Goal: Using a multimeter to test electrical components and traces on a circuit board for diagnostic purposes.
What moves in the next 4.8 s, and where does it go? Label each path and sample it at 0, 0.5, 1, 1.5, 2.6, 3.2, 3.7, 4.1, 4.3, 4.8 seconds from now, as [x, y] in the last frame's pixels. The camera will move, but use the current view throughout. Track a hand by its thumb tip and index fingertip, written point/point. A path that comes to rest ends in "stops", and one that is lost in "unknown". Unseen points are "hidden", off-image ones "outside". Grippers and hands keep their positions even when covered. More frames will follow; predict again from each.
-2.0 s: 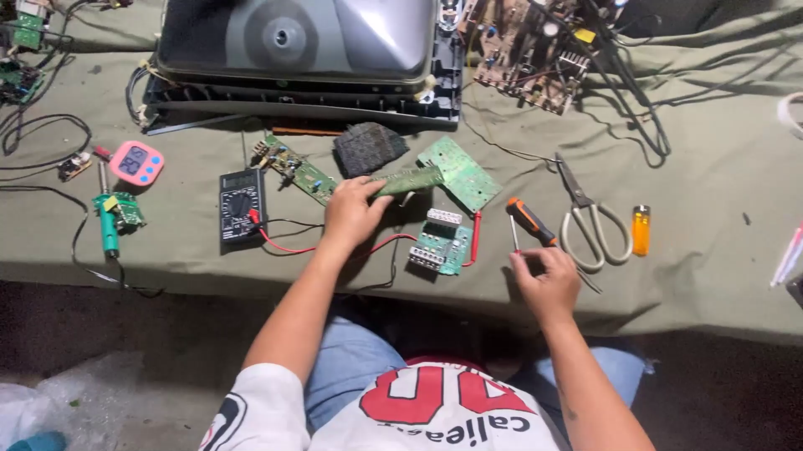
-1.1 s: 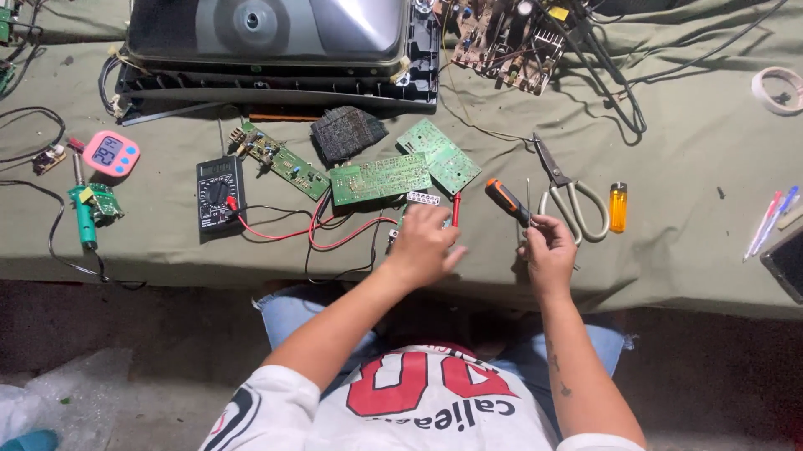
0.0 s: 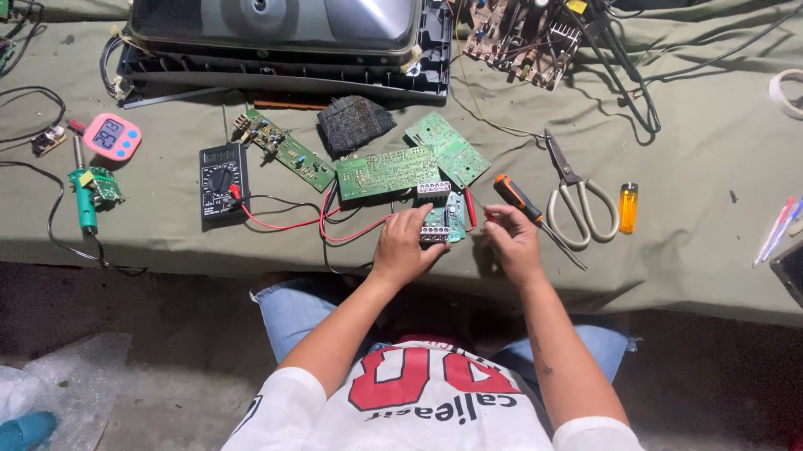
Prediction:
small clear-handled screwdriver: [489, 222] [491, 232] [490, 236] stops
left hand: [444, 248]/[430, 205] [452, 248]/[428, 212] [451, 248]/[427, 214] [451, 247]/[426, 215] [453, 246]/[429, 213] [453, 247]/[430, 212] [452, 246]/[430, 211] [454, 248]/[430, 211] [460, 258]/[435, 221] [386, 371]/[438, 343]
right hand: [487, 223]/[488, 209] [485, 224]/[489, 228] [487, 224]/[478, 232] [488, 223]/[477, 235] [490, 223]/[477, 238] [493, 222]/[479, 238] stops

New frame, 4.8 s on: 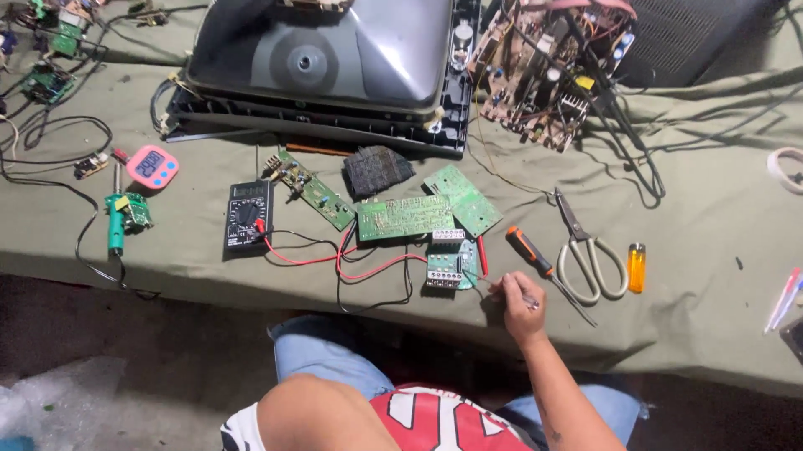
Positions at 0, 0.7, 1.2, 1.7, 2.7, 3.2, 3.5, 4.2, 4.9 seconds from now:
left hand: [409, 408]/[460, 385] [452, 279]/[438, 256] [462, 296]/[443, 257] [460, 296]/[443, 260] [460, 295]/[443, 261] [461, 296]/[442, 262] [460, 296]/[443, 261] [457, 296]/[442, 255] [461, 295]/[444, 254]

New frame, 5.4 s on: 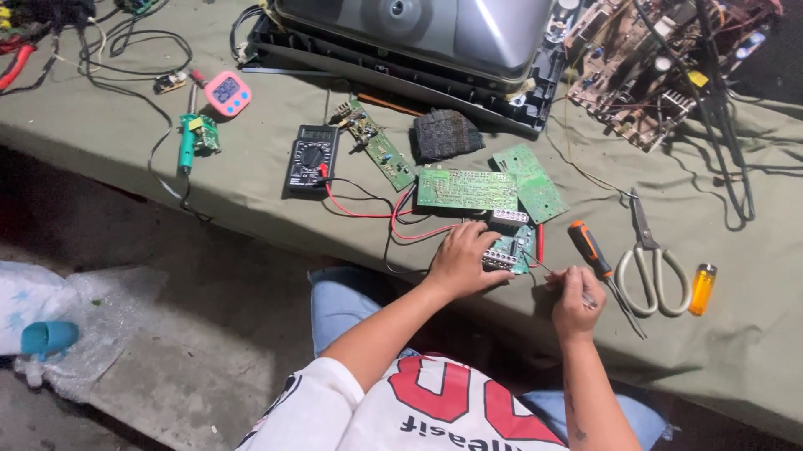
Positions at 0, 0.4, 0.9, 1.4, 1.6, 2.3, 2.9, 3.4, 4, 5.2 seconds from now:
left hand: [509, 278]/[499, 236] [506, 277]/[497, 235] [506, 278]/[496, 240] [476, 236]/[470, 218] [406, 188]/[401, 176] [502, 245]/[492, 221] [504, 278]/[493, 245] [496, 277]/[493, 248] stops

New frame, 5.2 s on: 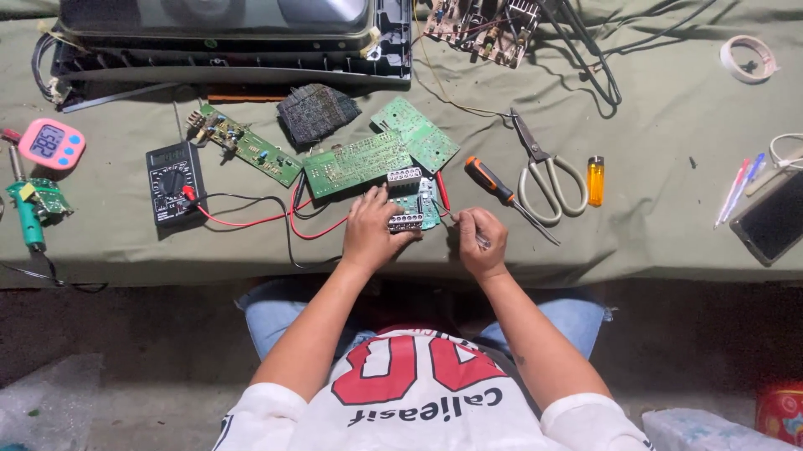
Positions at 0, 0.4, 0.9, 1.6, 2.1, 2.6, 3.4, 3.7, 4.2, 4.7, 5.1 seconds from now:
small clear-handled screwdriver: [460, 224] [462, 226] [461, 224] [462, 222] [463, 223] [465, 222] [461, 223] [459, 223] [466, 209] [464, 205] [467, 200]
left hand: [413, 238]/[403, 212] [415, 236]/[402, 211] [414, 236]/[403, 213] [417, 236]/[402, 213] [417, 236]/[403, 214] [417, 237]/[403, 212] [424, 235]/[402, 212] [424, 236]/[402, 212] [423, 233]/[395, 197] [424, 243]/[405, 209] [380, 243]/[359, 219]
right hand: [465, 209]/[454, 223] [467, 210]/[456, 223] [467, 210]/[456, 223] [465, 211]/[454, 222] [465, 211]/[455, 222] [470, 210]/[457, 222] [461, 211]/[454, 221] [457, 212]/[452, 222] [452, 214]/[459, 204] [447, 222]/[457, 200] [443, 228]/[460, 202]

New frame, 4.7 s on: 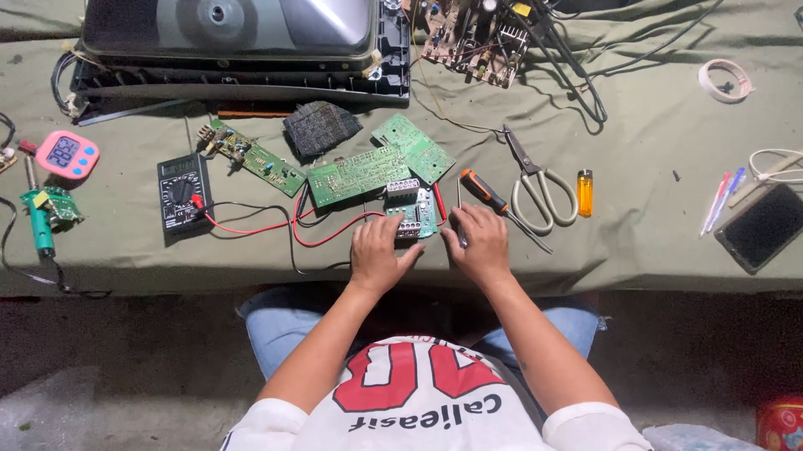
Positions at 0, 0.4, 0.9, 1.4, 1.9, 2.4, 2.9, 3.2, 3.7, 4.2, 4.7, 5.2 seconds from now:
small clear-handled screwdriver: [459, 215] [456, 213] [439, 214] stops
black multimeter probe: [301, 200] [301, 200] [301, 200] [301, 200] [301, 200] [301, 200] [304, 196] [299, 188] [300, 220] [469, 248] [503, 249] [427, 239]
left hand: [421, 250]/[403, 217] [379, 250]/[358, 227] [374, 254]/[361, 242] [371, 257]/[359, 241] [367, 250]/[355, 242] [290, 219]/[280, 213] [309, 212]/[298, 208] [293, 204]/[285, 207] [311, 210]/[309, 206] [421, 282]/[423, 266] [384, 300]/[380, 291] [378, 273]/[380, 270]
right hand: [443, 230]/[452, 209] [439, 236]/[455, 211] [518, 225]/[526, 215] [481, 211]/[478, 198] [468, 231]/[463, 218] [468, 229]/[466, 219] [470, 228]/[468, 218] [469, 227]/[468, 219] [475, 230]/[477, 210] [440, 253]/[443, 244] [492, 226]/[486, 221] [410, 236]/[407, 216]

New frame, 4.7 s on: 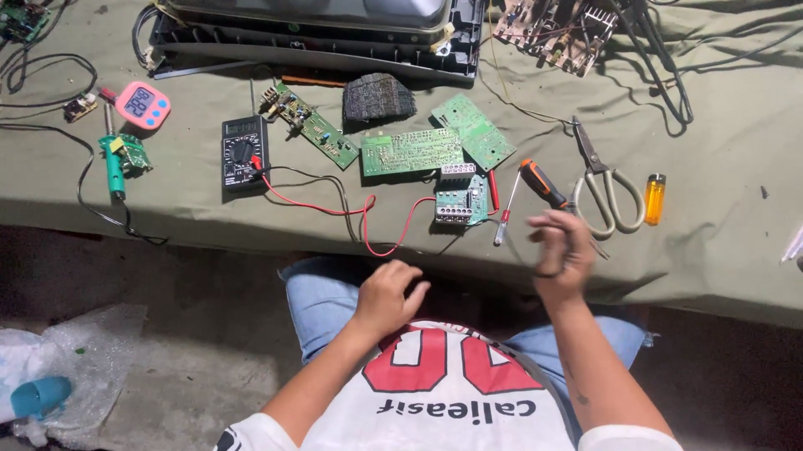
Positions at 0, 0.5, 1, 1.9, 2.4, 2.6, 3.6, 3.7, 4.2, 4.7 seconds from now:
red multimeter probe: [493, 189] [493, 189] [493, 189] [403, 185] [406, 185] [406, 185] [396, 183] [391, 179] [378, 190] [385, 201]
black multimeter probe: [561, 248] [477, 228] [495, 216] [473, 224] [474, 230] [498, 218] stops
left hand: [424, 284]/[421, 275] [422, 255]/[423, 253] [418, 206]/[414, 203] [316, 188]/[315, 185] [405, 215]/[399, 208] [426, 232]/[425, 229] [406, 186]/[396, 195] [401, 188]/[392, 199] [385, 194]/[384, 192] [389, 213]/[391, 210]
right hand: [552, 223]/[545, 217] [458, 223]/[459, 202] [478, 213]/[472, 205] [461, 233]/[455, 229] [456, 235]/[454, 230] [476, 225]/[476, 209] [494, 208]/[495, 209] stops

